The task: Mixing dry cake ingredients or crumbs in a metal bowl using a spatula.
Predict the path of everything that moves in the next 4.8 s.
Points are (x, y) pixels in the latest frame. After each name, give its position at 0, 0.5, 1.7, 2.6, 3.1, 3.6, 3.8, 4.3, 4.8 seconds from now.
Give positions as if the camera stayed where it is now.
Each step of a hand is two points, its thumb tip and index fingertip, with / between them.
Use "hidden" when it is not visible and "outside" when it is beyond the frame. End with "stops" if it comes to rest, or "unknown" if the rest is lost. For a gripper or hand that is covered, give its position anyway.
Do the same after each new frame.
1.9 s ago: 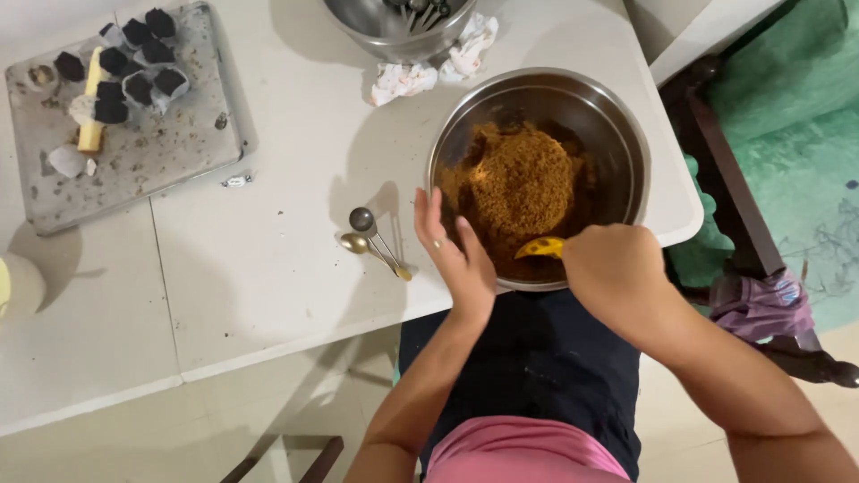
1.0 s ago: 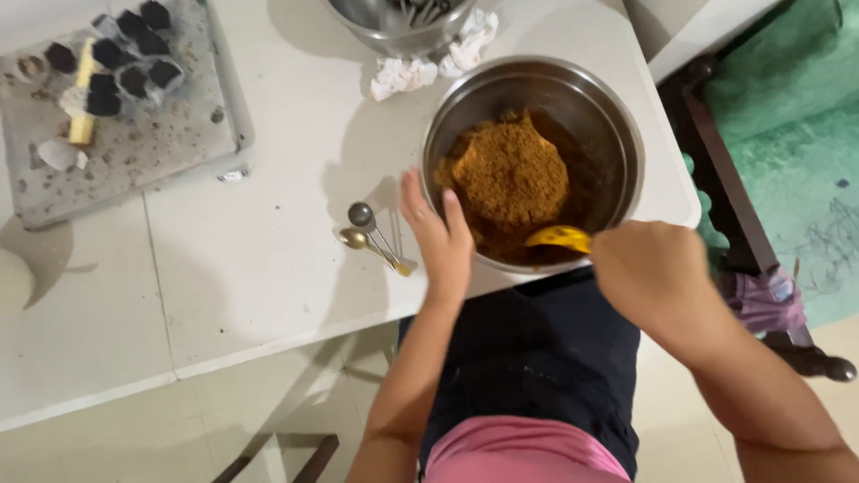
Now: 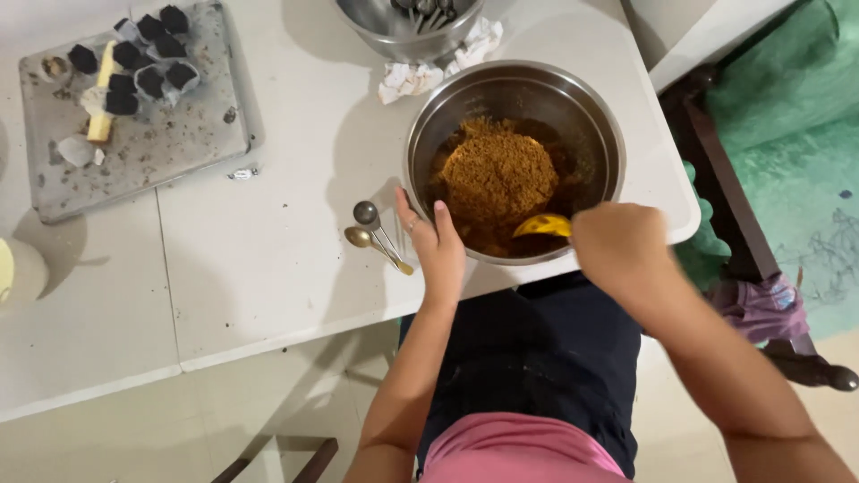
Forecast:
steel mixing bowl with brown crumbs: (514, 162) (515, 155) (520, 156) (528, 160) (537, 166) (540, 166) (535, 165) (530, 151) (513, 153)
yellow plastic mixing spoon: (557, 227) (544, 224) (542, 223) (558, 243) (545, 247) (555, 193) (558, 189) (539, 183) (582, 165)
left hand: (434, 200)/(397, 185) (411, 141)/(407, 125) (394, 131)/(360, 114) (440, 205)/(415, 181) (418, 142)/(393, 125) (436, 166)/(432, 148) (431, 165)/(428, 148) (431, 170)/(418, 148) (418, 169)/(410, 149)
right hand: (592, 238)/(599, 246) (584, 238)/(587, 244) (580, 243)/(589, 251) (602, 264)/(608, 271) (585, 277)/(588, 284) (585, 210)/(596, 218) (582, 208)/(584, 207) (566, 199)/(566, 205) (606, 189)/(599, 190)

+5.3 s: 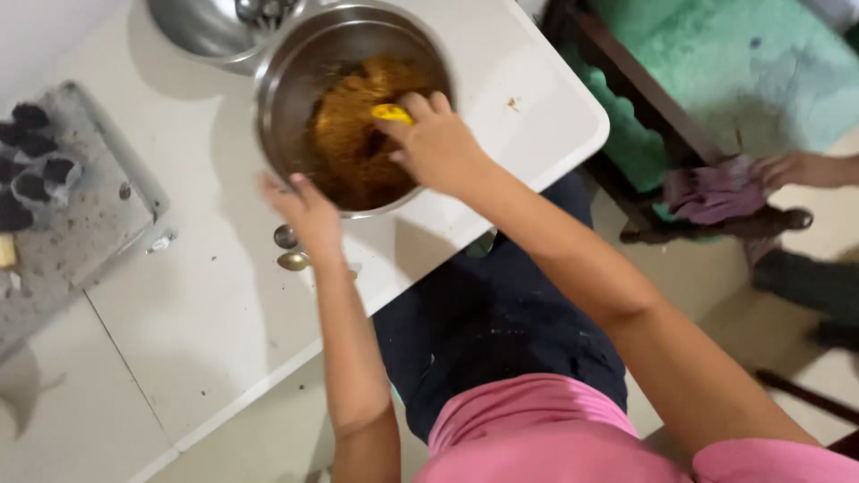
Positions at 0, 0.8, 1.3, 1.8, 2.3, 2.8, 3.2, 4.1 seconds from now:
steel mixing bowl with brown crumbs: (354, 109) (331, 122) (331, 122) (331, 122) (331, 176) (416, 194) (425, 188) (439, 166)
yellow plastic mixing spoon: (396, 115) (384, 143) (384, 143) (384, 143) (404, 179) (444, 178) (477, 176) (455, 179)
left hand: (295, 179)/(257, 177) (326, 264)/(316, 204) (231, 323)/(247, 249) (212, 295)/(188, 257) (289, 175)/(240, 150) (362, 182)/(319, 157) (370, 169)/(336, 142) (334, 151)/(326, 138)
right hand: (400, 156)/(397, 129) (368, 301)/(343, 239) (332, 374)/(280, 339) (323, 316)/(289, 275) (418, 222)/(416, 210) (453, 177)/(453, 171) (453, 143)/(447, 178) (476, 144)/(503, 190)

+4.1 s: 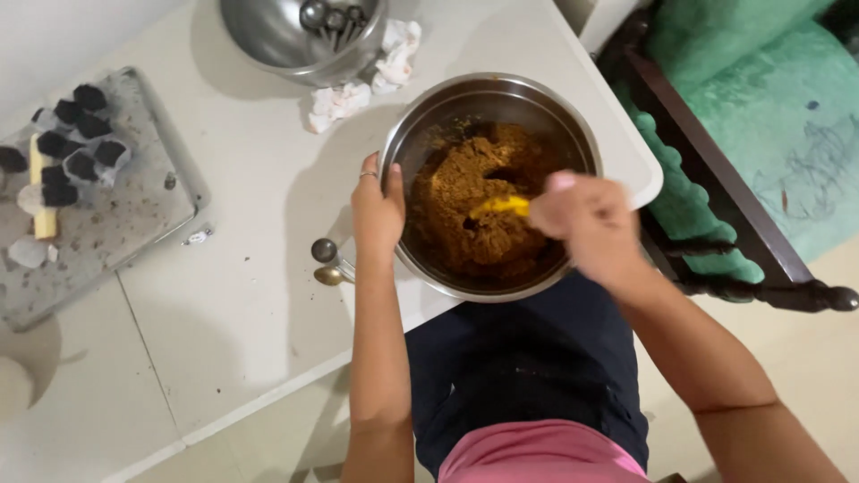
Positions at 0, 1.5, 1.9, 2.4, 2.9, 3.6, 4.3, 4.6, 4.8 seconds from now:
yellow plastic mixing spoon: (515, 205) (526, 152) (537, 149) stops
left hand: (390, 163)/(381, 149) (398, 154)/(391, 134) (453, 154)/(465, 133) (467, 165)/(472, 148) (464, 180)/(472, 162) (462, 185)/(462, 163) (458, 173)/(461, 158) (464, 161)/(464, 147) (464, 160)/(462, 148)
right hand: (546, 174)/(566, 222) (534, 122)/(540, 143) (570, 105)/(554, 130) (591, 103)/(570, 131) (580, 108)/(559, 140) stops

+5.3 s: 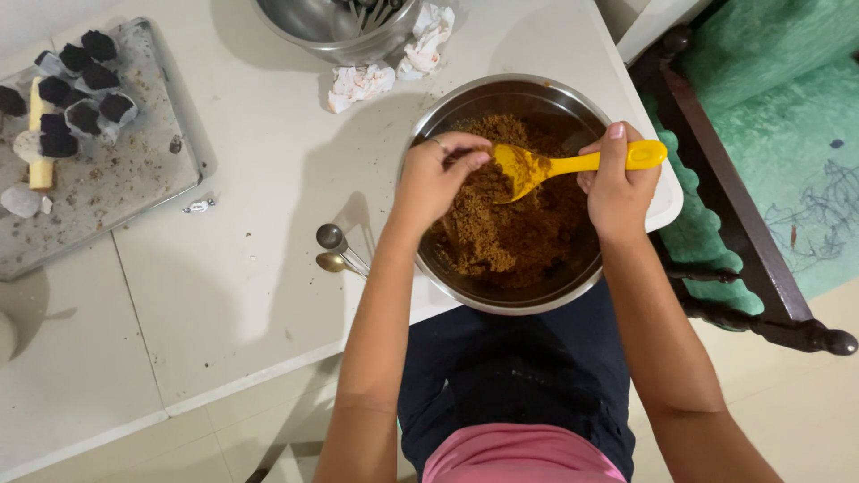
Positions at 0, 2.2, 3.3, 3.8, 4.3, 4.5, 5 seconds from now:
yellow plastic mixing spoon: (565, 165) (558, 171) (584, 159) (583, 159) (566, 176) (578, 171) (561, 153)
left hand: (483, 158)/(485, 146) outside/(641, 447) (426, 143)/(406, 119) (436, 153)/(437, 124) (411, 141)/(396, 110) (412, 139)/(397, 113) (408, 136)/(389, 109)
right hand: (617, 124)/(591, 155) (604, 129)/(578, 160) (670, 116)/(630, 149) (659, 124)/(631, 140) (611, 151)/(592, 171) (623, 152)/(604, 170) (575, 130)/(583, 156)

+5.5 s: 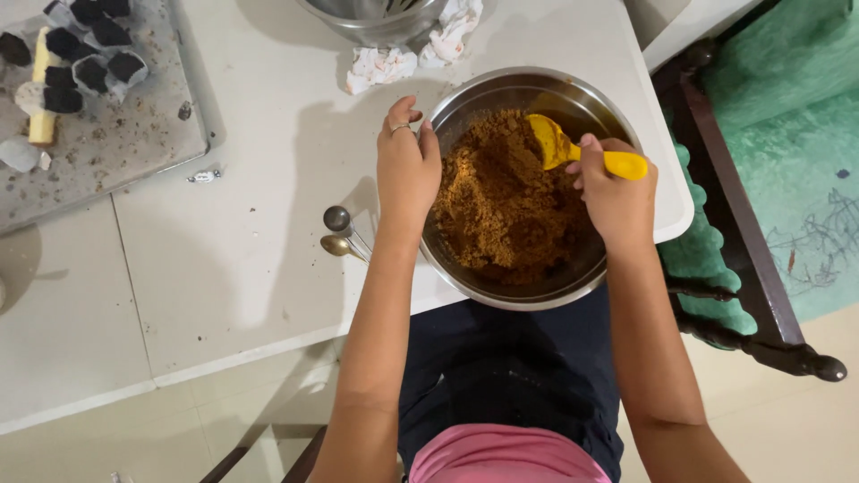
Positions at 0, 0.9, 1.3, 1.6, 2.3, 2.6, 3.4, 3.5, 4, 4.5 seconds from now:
steel mixing bowl with brown crumbs: (530, 188) (529, 185) (527, 191) (527, 191) (527, 191) (527, 191) (527, 191) (527, 191) (520, 204) (522, 175)
yellow plastic mixing spoon: (578, 153) (592, 161) (596, 161) (594, 162) (589, 162) (586, 162) (592, 184) (603, 197) (547, 206) (523, 170)
left hand: (425, 124)/(409, 99) (428, 128)/(422, 103) (465, 164)/(493, 143) (470, 169)/(501, 151) (477, 181)/(494, 170) (484, 165)/(493, 141) (457, 155)/(465, 95) (450, 143)/(432, 82) (448, 153)/(424, 99) (433, 127)/(415, 111)
right hand: (586, 135)/(576, 157) (617, 136)/(600, 152) (651, 134)/(622, 144) (646, 133)/(613, 151) (635, 134)/(603, 151) (629, 133)/(598, 151) (629, 167)/(621, 171) (663, 174)/(660, 175) (589, 247)/(560, 210) (542, 198)/(549, 202)

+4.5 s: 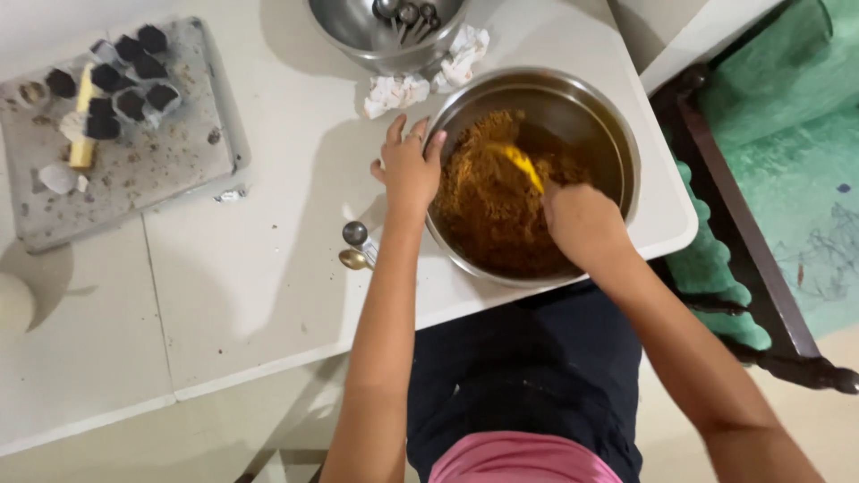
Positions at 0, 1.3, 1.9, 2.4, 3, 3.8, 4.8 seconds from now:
steel mixing bowl with brown crumbs: (530, 176) (538, 184) (542, 186) (535, 175) (524, 165) (517, 160) (525, 162)
yellow plastic mixing spoon: (530, 173) (584, 258) (576, 207) (588, 253) (558, 213) (527, 200) (557, 156)
left hand: (445, 134)/(427, 120) (454, 142)/(445, 122) (451, 168)/(437, 138) (444, 183)/(423, 148) (443, 187)/(405, 154) (435, 188)/(398, 156) (433, 177)/(401, 131)
right hand: (549, 199)/(556, 203) (619, 295)/(591, 264) (601, 232)/(578, 217) (608, 268)/(609, 271) (587, 239)/(574, 229) (550, 209)/(544, 205) (581, 175)/(586, 184)

